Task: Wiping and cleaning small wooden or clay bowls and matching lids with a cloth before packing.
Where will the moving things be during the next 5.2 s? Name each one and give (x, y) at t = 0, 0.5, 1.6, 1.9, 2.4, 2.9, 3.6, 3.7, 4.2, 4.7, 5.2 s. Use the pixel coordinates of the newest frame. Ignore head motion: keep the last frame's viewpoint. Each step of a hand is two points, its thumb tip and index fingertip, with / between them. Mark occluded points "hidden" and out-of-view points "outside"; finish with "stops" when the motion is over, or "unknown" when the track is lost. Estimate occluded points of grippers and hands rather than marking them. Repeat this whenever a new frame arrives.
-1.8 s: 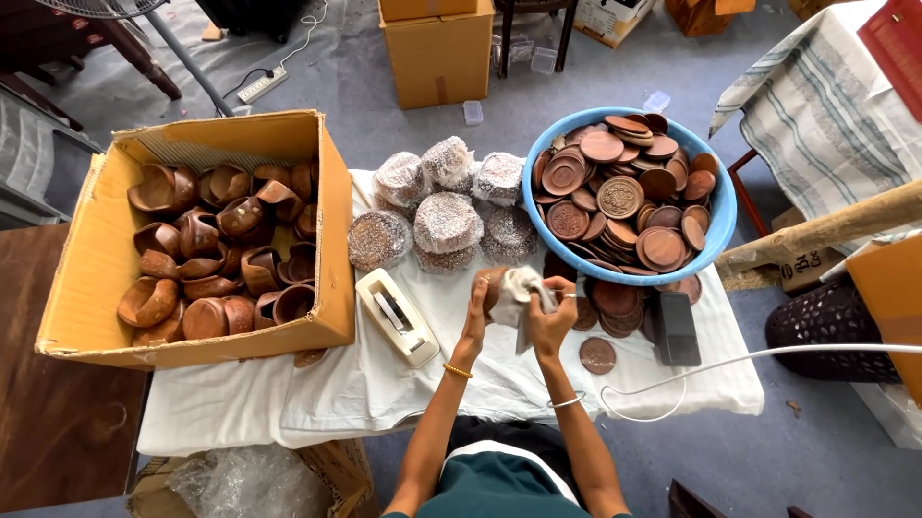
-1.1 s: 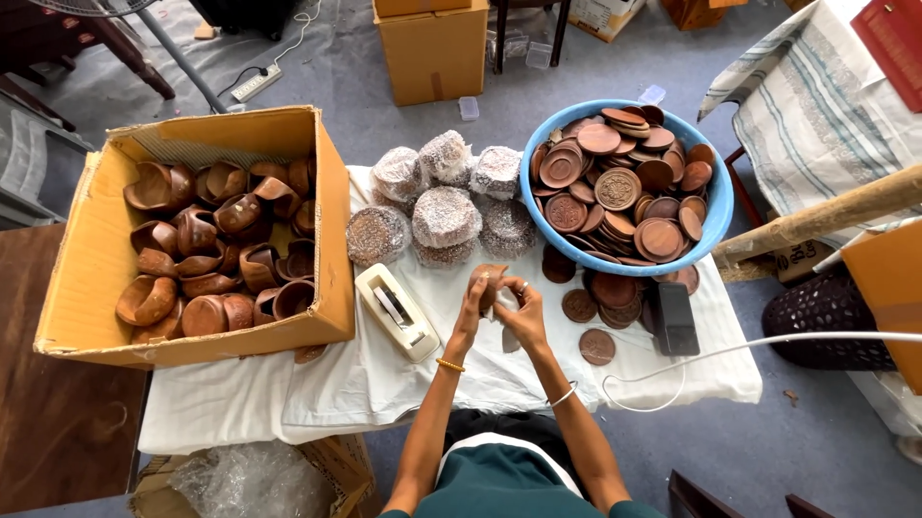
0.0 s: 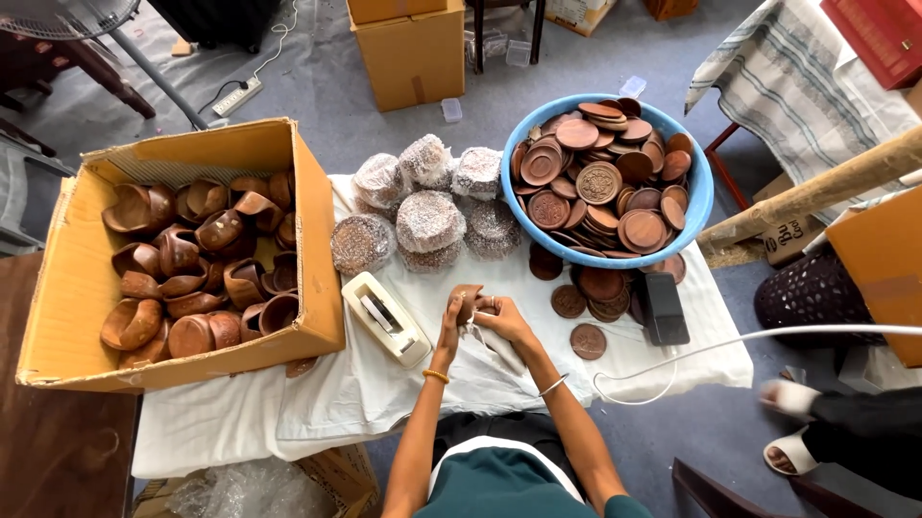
brown wooden coaster holder bowl: (464, 305) (464, 323) (443, 325) (439, 326) (444, 330) (436, 332) (444, 333) stops
white wiping cloth: (493, 340) (481, 350) (470, 352) (452, 337) (460, 341) (460, 351) (464, 360) (470, 360) (469, 360) (465, 359) (464, 351)
left hand: (458, 297)/(475, 288) (456, 311)/(459, 309) (429, 314)/(451, 303) (426, 314)/(447, 300) (426, 316)/(448, 307) (423, 319)/(445, 306) (436, 324)/(453, 315) (440, 320)/(456, 322) (436, 323)/(456, 321) (436, 322)/(457, 313) (438, 323)/(458, 313)
right hand: (471, 316)/(469, 310) (469, 317)/(473, 304) (451, 326)/(453, 319) (445, 332)/(445, 322) (452, 325)/(457, 323) (444, 334)/(447, 318) (451, 333)/(451, 325) (451, 338)/(449, 328) (460, 336)/(465, 331) (455, 327)/(455, 324) (452, 330)/(456, 324)

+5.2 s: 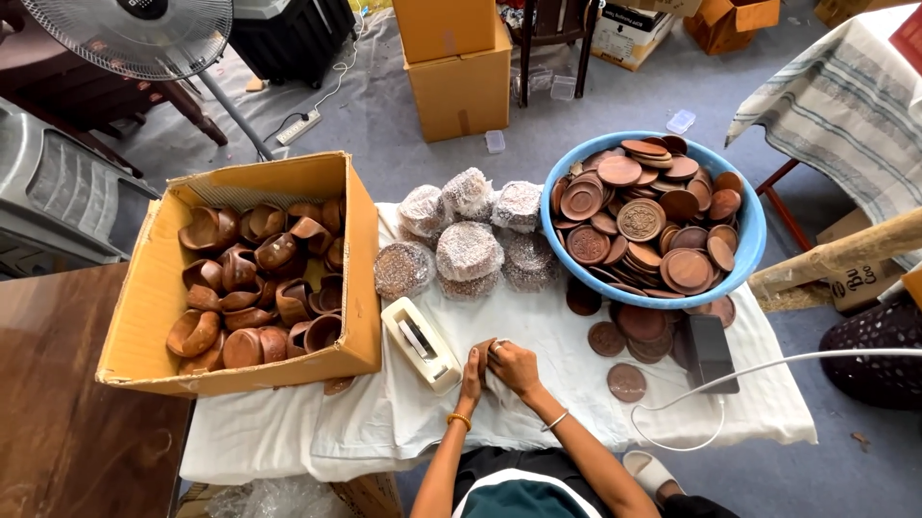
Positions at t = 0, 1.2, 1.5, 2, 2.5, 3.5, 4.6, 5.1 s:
brown wooden coaster holder bowl: (486, 357) (483, 360) (483, 357) (487, 351) (488, 308) (499, 337) (506, 345) (531, 338)
white wiping cloth: (498, 377) (506, 382) (510, 391) (509, 381) (538, 322) (510, 320) (517, 316) (551, 317)
left hand: (474, 347)/(494, 338) (472, 348)/(492, 338) (474, 348)/(495, 339) (474, 339)/(497, 331) (473, 300)/(475, 284) (520, 338)/(499, 323) (520, 348)/(512, 336) (517, 332)/(515, 334)
right hand: (488, 355)/(491, 350) (495, 367)/(498, 358) (490, 372)/(491, 363) (489, 363)/(491, 353) (533, 316)/(533, 306) (499, 341)/(518, 301) (519, 321)/(524, 302) (558, 313)/(535, 305)

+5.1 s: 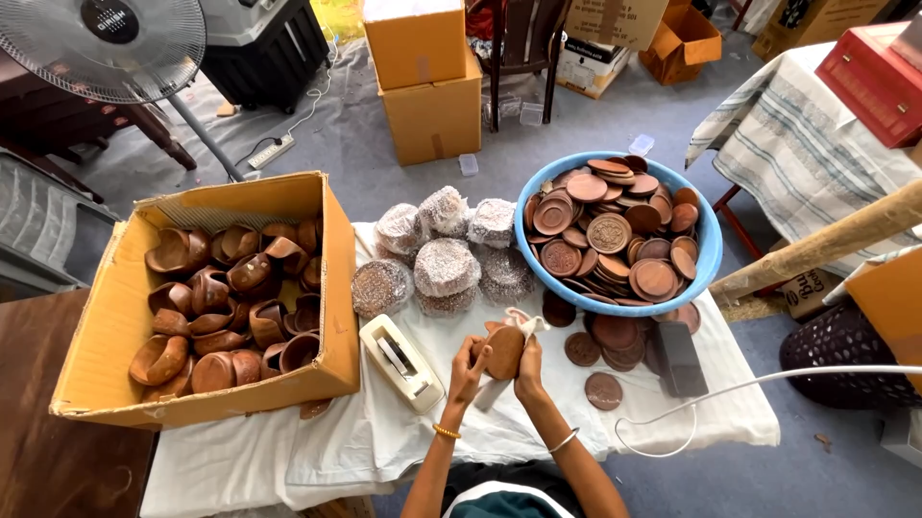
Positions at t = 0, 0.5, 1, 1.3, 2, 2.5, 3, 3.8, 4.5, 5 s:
brown wooden coaster holder bowl: (503, 353) (473, 335) (493, 359) (481, 355) (492, 352) (498, 335) (475, 350) (476, 365) (474, 358) (477, 358)
white wiping cloth: (521, 331) (451, 351) (510, 339) (491, 341) (511, 357) (522, 354) (491, 351) (497, 382) (494, 368) (496, 368)
left hand: (488, 347)/(487, 349) (452, 345)/(457, 334) (476, 348)/(485, 357) (480, 354)/(487, 353) (484, 360)/(487, 361) (486, 345)/(466, 321) (458, 336)/(471, 330) (474, 363)/(473, 355) (473, 354)/(470, 343) (477, 354)/(472, 345)
right hand: (528, 327)/(506, 320) (460, 364)/(459, 329) (518, 320)/(511, 301) (481, 333)/(492, 306) (499, 316)/(482, 320) (540, 310)/(515, 309) (494, 336)/(496, 321) (496, 342)/(490, 339) (487, 337)/(490, 332) (489, 336)/(491, 331)

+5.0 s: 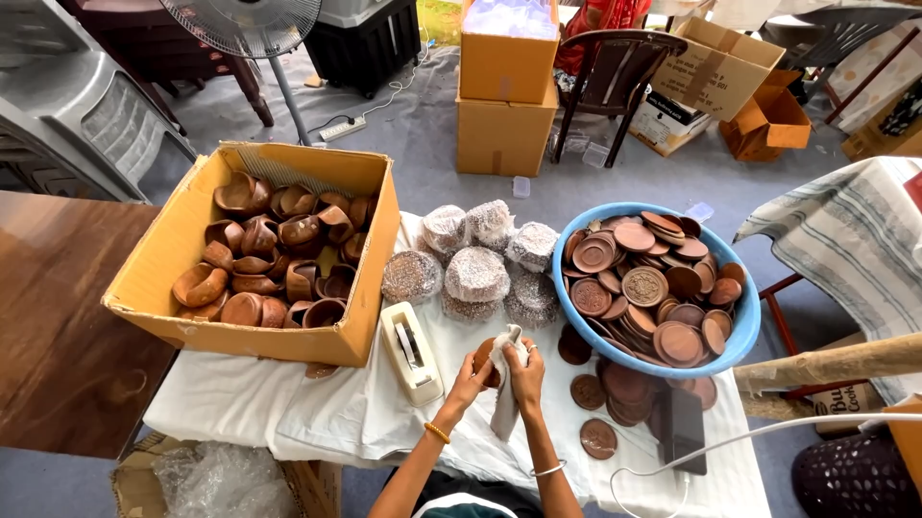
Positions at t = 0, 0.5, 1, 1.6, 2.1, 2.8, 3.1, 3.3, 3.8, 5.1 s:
brown wooden coaster holder bowl: (488, 363) (499, 366) (520, 378) (514, 380) (502, 374) (508, 376) (509, 380) (514, 380) (518, 383) (505, 374)
white wiping cloth: (506, 377) (517, 380) (537, 399) (531, 398) (521, 391) (525, 391) (525, 398) (529, 399) (533, 401) (522, 394)
left hand: (490, 359)/(487, 349) (501, 362)/(498, 356) (523, 376)/(516, 366) (518, 378)/(511, 369) (505, 373)/(499, 364) (512, 373)/(505, 366) (514, 378)/(507, 370) (520, 378)/(514, 373) (525, 380)/(516, 373) (510, 373)/(502, 360)
right hand: (507, 344)/(510, 340) (519, 349)/(520, 346) (543, 364)/(545, 359) (535, 363)/(537, 359) (521, 355)/(523, 352) (528, 358)/(529, 354) (533, 364)/(532, 361) (538, 367)/(538, 364) (542, 368)/(544, 364) (529, 361)/(532, 356)

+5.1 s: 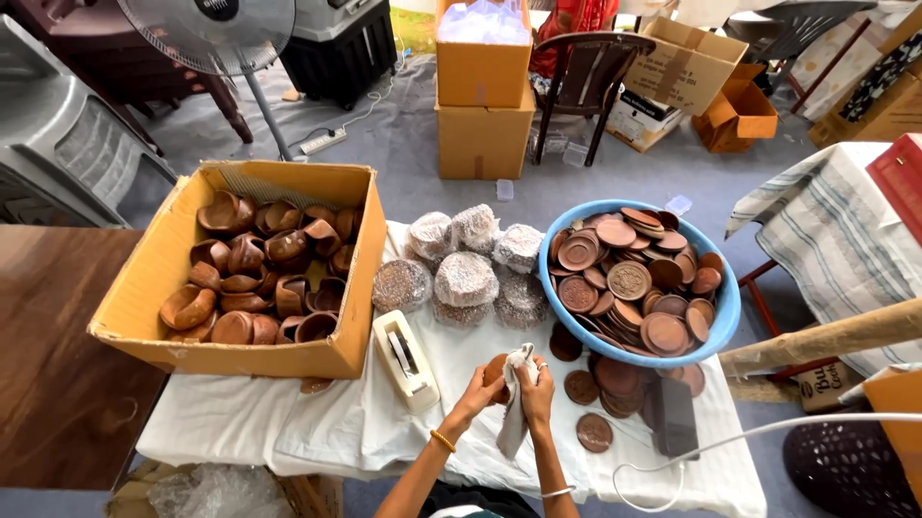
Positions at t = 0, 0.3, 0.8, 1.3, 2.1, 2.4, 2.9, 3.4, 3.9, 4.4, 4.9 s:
brown wooden coaster holder bowl: (498, 377) (499, 374) (504, 376) (504, 379) (498, 370) (488, 362) (482, 352) (479, 335) (465, 326) (456, 331) (455, 333)
white wiping cloth: (516, 396) (515, 393) (520, 393) (520, 396) (513, 388) (504, 379) (483, 360) (474, 339) (474, 340) (459, 350) (458, 353)
left hand: (503, 376)/(495, 364) (503, 370)/(498, 363) (508, 373)/(503, 364) (508, 375)/(503, 367) (503, 367)/(499, 359) (491, 359)/(485, 350) (476, 340)/(487, 339) (464, 327)/(480, 316) (467, 318)/(464, 310) (460, 322)/(456, 314) (456, 319)/(453, 315)
right hand: (520, 363)/(523, 359) (518, 357)/(522, 354) (525, 361)/(528, 357) (525, 366)/(529, 361) (519, 354)/(521, 350) (506, 344)/(507, 341) (483, 338)/(499, 320) (471, 334)/(483, 312) (472, 326)/(480, 304) (461, 329)/(469, 309) (460, 329)/(469, 311)

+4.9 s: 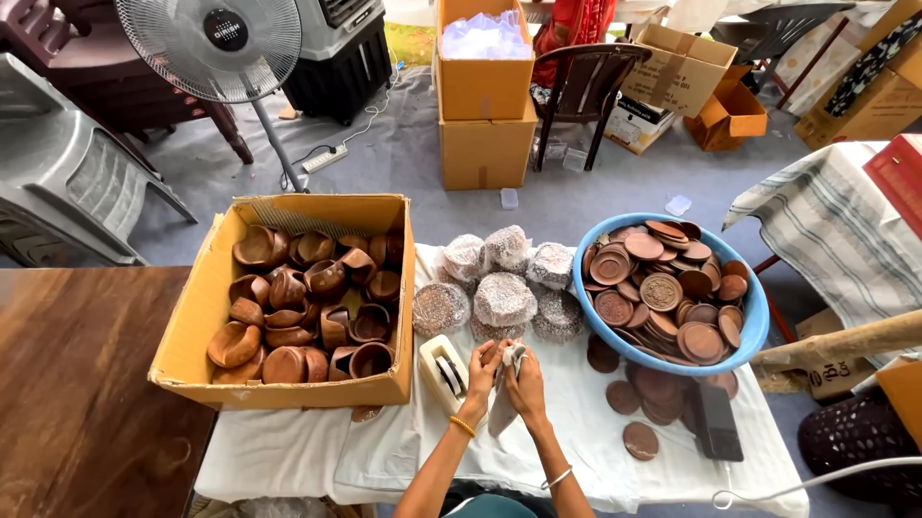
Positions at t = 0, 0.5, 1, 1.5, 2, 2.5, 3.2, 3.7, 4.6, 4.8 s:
brown wooden coaster holder bowl: (498, 361) (511, 358) (505, 355) (509, 377) (510, 374) (509, 377) (503, 371) (506, 349) (493, 366) (493, 371)
white wiping cloth: (507, 383) (524, 378) (508, 361) (524, 385) (517, 363) (517, 386) (510, 373) (523, 344) (505, 359) (503, 355)
left hand: (499, 348)/(493, 343) (515, 372)/(515, 344) (503, 366)/(502, 332) (517, 387)/(522, 370) (514, 379)/(515, 373) (518, 386)/(524, 373) (509, 372)/(511, 364) (502, 357)/(501, 346) (497, 373)/(498, 350) (494, 375)/(502, 355)
right hand: (507, 359)/(513, 341) (524, 326)/(515, 335) (508, 352)/(519, 336) (522, 339)/(539, 343) (509, 367)/(516, 352) (515, 361)/(521, 353) (510, 358)/(523, 346) (520, 349)/(517, 352) (502, 374)/(507, 350) (502, 381)/(499, 355)

